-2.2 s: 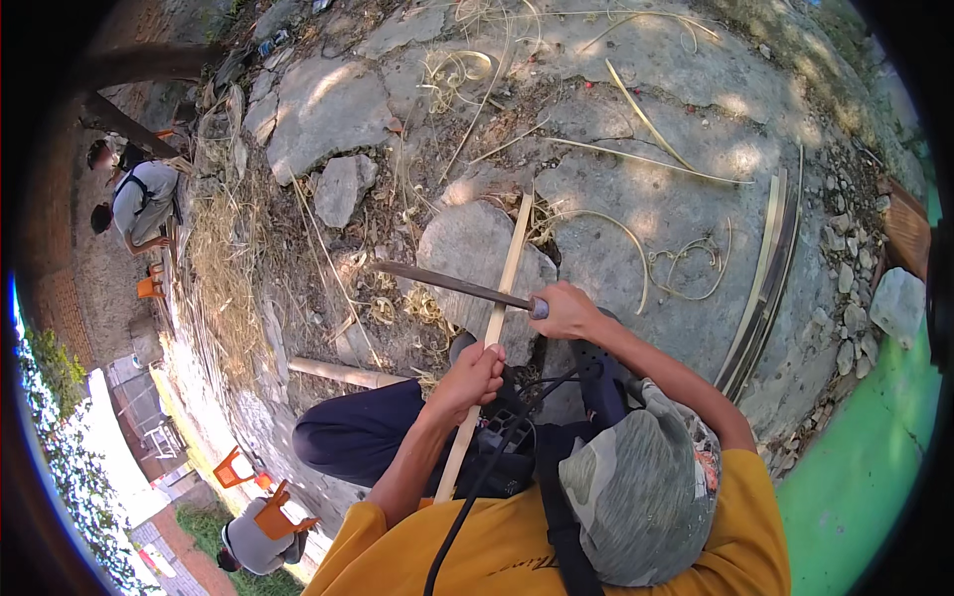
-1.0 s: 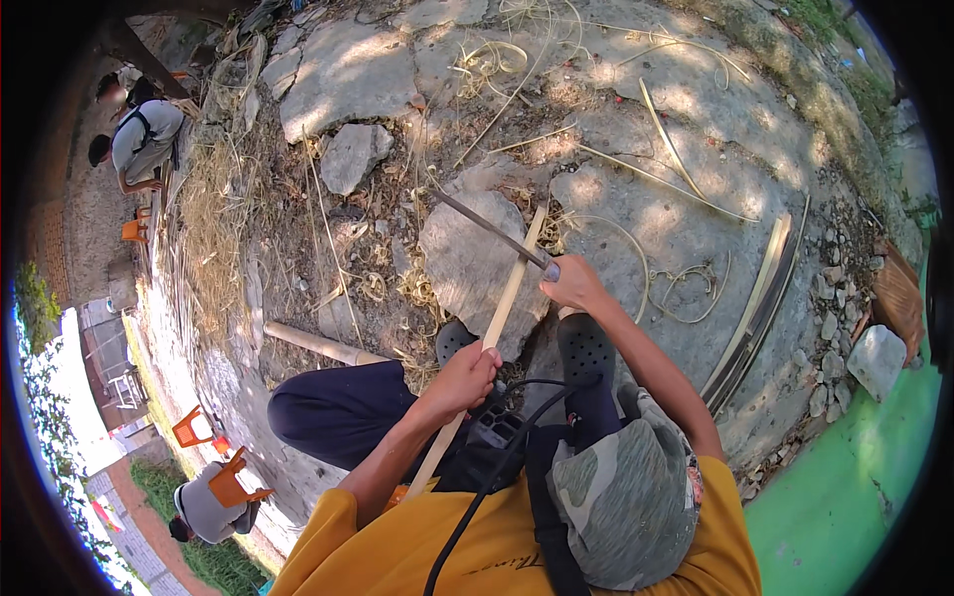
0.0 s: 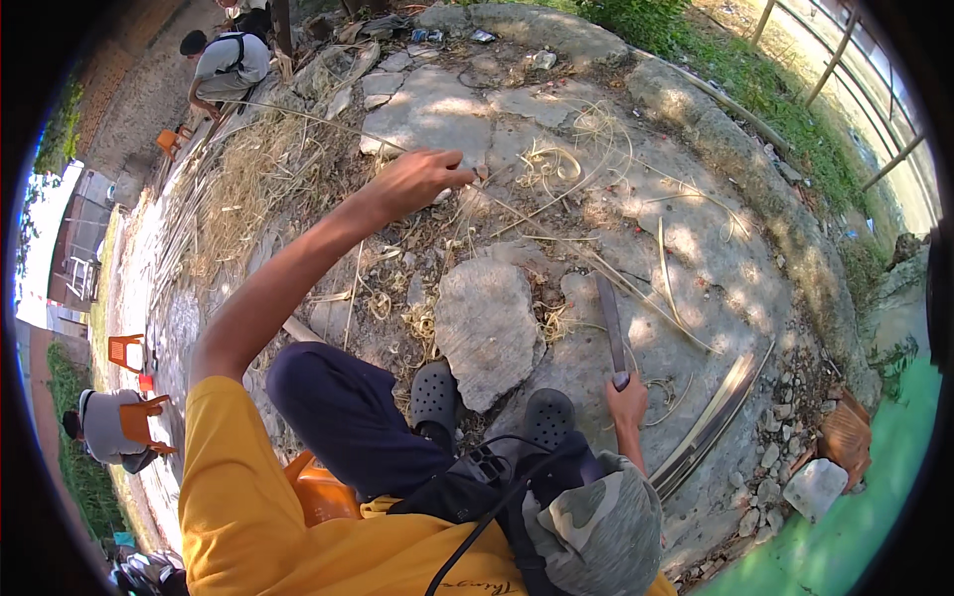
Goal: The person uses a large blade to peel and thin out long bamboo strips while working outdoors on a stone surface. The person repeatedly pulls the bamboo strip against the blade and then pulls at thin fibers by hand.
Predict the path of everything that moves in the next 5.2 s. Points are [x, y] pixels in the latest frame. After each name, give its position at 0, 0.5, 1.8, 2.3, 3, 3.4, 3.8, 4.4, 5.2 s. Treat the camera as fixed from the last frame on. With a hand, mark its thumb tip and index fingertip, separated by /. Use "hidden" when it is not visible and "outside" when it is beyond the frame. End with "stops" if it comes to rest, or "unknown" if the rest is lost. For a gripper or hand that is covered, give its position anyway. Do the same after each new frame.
long pale bamboo strip: [405, 152] [571, 171] [638, 162] [571, 263] [485, 308] [491, 310] [497, 329] [541, 338] [541, 350]
machete with wooden handle: [614, 331] [610, 349] [610, 349] [610, 349] [610, 349] [609, 340] [613, 337] [545, 320] [549, 309]
left hand: [448, 173]/[464, 173] [585, 234]/[600, 235] [494, 80]/[495, 79] [432, 199]/[426, 177] [384, 334]/[385, 325] [405, 367]/[406, 364] [433, 382]/[435, 381] [518, 368]/[517, 385] [519, 377]/[510, 393]
right hand: [614, 375]/[625, 376] [673, 348]/[666, 334] [781, 465]/[769, 459] [825, 437]/[818, 449] [649, 382]/[666, 366] [614, 395]/[631, 376] [622, 387]/[634, 389] [560, 381]/[573, 380] [555, 368]/[563, 364]

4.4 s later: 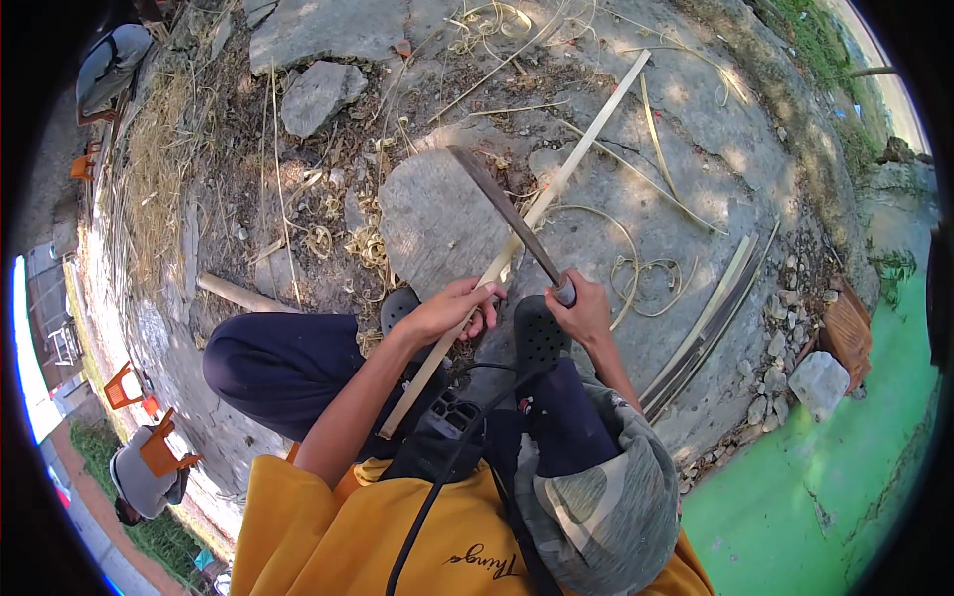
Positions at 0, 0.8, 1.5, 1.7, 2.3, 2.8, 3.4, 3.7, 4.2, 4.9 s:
long pale bamboo strip: [516, 240] [518, 254] [510, 257] [512, 260] [507, 270] [506, 268] stops
machete with wooden handle: [519, 226] [519, 208] [515, 198] [529, 190] [533, 186] [506, 223] [489, 216] [533, 190] [517, 204] [516, 194]
left hand: [494, 285]/[498, 302] [498, 293]/[492, 314] [489, 301]/[484, 322] [492, 300]/[485, 322] [481, 316]/[474, 338] [501, 283]/[505, 298] [498, 276]/[495, 293] [505, 290]/[501, 309] [506, 285]/[499, 302] [503, 287]/[497, 301]
right hand: [548, 287]/[562, 281] [538, 271]/[546, 262] [537, 263]/[542, 254] [541, 255]/[546, 246] [550, 250]/[562, 248] [541, 284]/[543, 273] [532, 275]/[534, 269] [550, 261]/[552, 255] [550, 267]/[554, 260] [542, 267]/[545, 257]

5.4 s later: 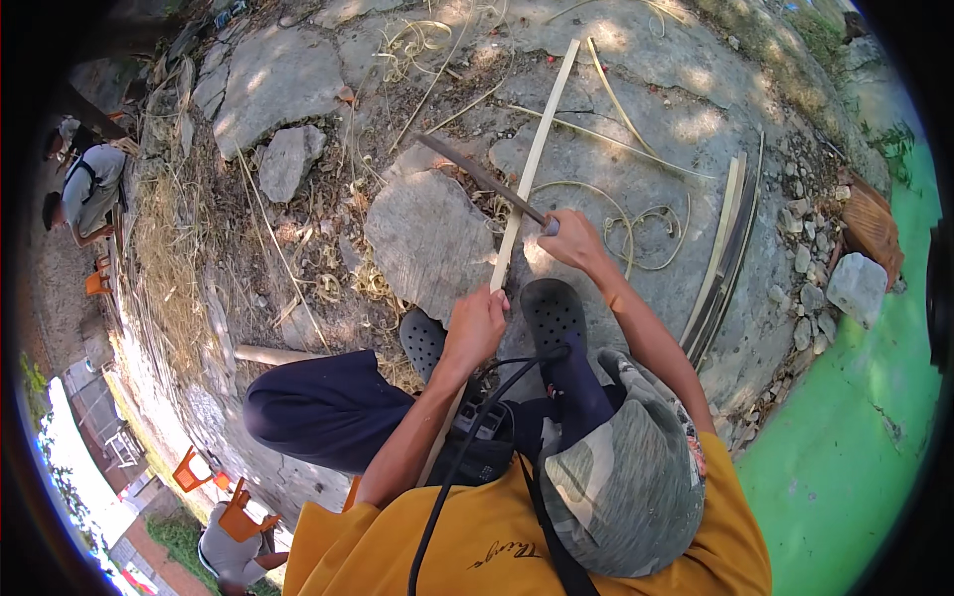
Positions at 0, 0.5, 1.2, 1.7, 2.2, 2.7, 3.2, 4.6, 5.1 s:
long pale bamboo strip: [504, 256] [488, 253] [487, 252] [481, 255] [254, 136] [385, 71] [473, 98] outside outside
machete with wooden handle: [496, 186] [469, 219] [467, 227] [534, 123] [648, 164] [634, 197] stops
left hand: [497, 284]/[496, 301] [485, 287]/[487, 303] [485, 285]/[488, 303] [465, 309]/[469, 326] [241, 161]/[247, 169] [367, 89]/[356, 79] [380, 112]/[374, 97] [597, 25]/[590, 19] [608, 16]/[608, 8]
right hand: [541, 243]/[545, 235] [532, 260]/[534, 253] [527, 259]/[528, 249] [562, 186]/[569, 176] [635, 200]/[648, 198] [773, 151]/[808, 117] [712, 146]/[718, 129] [740, 254]/[731, 254] [703, 268]/[689, 267]

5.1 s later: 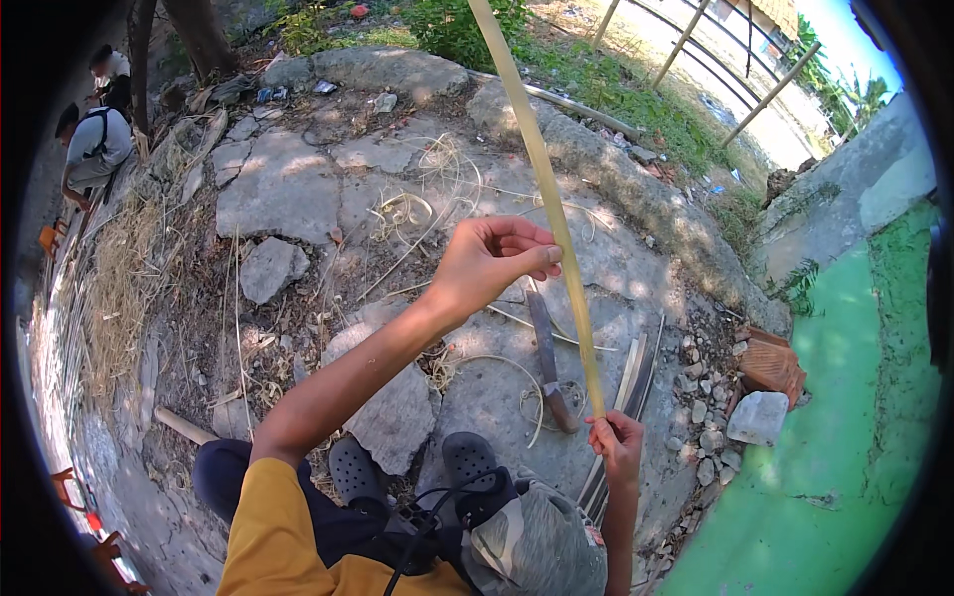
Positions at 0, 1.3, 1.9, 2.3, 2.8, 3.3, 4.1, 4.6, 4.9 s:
long pale bamboo strip: [546, 182] [488, 270] [424, 378] [438, 395] [444, 405] [444, 402] [441, 415] stops
machete with wooden handle: [547, 358] [544, 352] [522, 380] [436, 364] [468, 339] [438, 366] [474, 333] [440, 356] [465, 340]
left hand: [551, 247]/[553, 239] [473, 279]/[460, 269] [443, 358]/[442, 374] [447, 388]/[447, 397] [446, 407]/[441, 415] [442, 408]/[436, 412] [437, 422]/[432, 427] stops
right hand: [598, 413]/[587, 414] [542, 387]/[561, 382] [519, 421]/[515, 433] [469, 411]/[474, 402] [477, 401]/[479, 392] [465, 416]/[463, 403] [479, 395]/[481, 384] [469, 408]/[469, 397] [476, 399]/[478, 395]

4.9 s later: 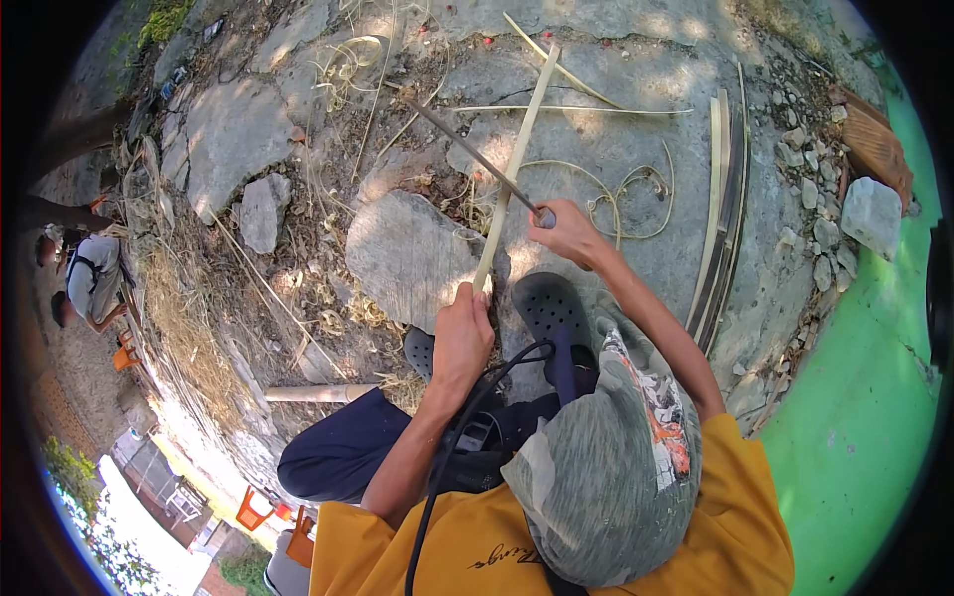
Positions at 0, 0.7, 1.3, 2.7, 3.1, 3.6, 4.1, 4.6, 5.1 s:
long pale bamboo strip: [480, 279] [470, 274] [465, 285] [423, 305] [165, 377] [283, 161] [330, 172] [292, 151] [248, 127]
machete with wooden handle: [486, 165] [470, 179] [477, 153] [568, 72] [612, 132] [604, 185] stops
left hand: [481, 288]/[477, 296] [470, 295]/[466, 300] [462, 306]/[458, 312] [384, 383]/[382, 389] [187, 312]/[183, 310] [214, 210]/[213, 202] [241, 196]/[240, 191] [243, 173]/[238, 170] [209, 154]/[187, 139]
right hand: [531, 233]/[535, 223] [524, 230]/[526, 214] [518, 223]/[520, 206] [573, 125]/[582, 127] [611, 182]/[625, 171] [648, 170]/[657, 147] [661, 140]/[636, 127] [658, 180]/[653, 183] [619, 231]/[614, 228]

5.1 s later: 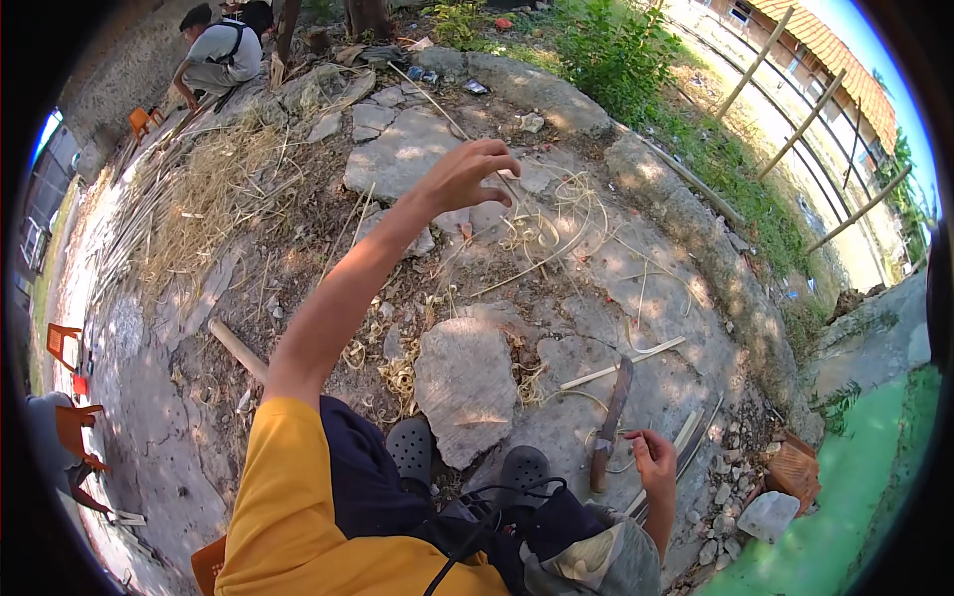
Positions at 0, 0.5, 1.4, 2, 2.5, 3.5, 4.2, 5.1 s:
long pale bamboo strip: [544, 226] [583, 270] [605, 256] [649, 223] [584, 365] [603, 323] [603, 336] [603, 318]
left hand: [507, 200]/[511, 176] [382, 105]/[369, 97] [402, 145]/[393, 134] [418, 144]/[397, 150] [349, 153]/[352, 153] [415, 106]/[424, 131] [423, 175]/[425, 164] [390, 176]/[382, 162]
right hand: [632, 437]/[625, 437] [765, 477]/[772, 467] [776, 487]/[763, 486] [735, 441]/[735, 430] [736, 511]/[738, 490] [788, 438]/[766, 411] [789, 432]/[766, 411] [740, 467]/[739, 466]

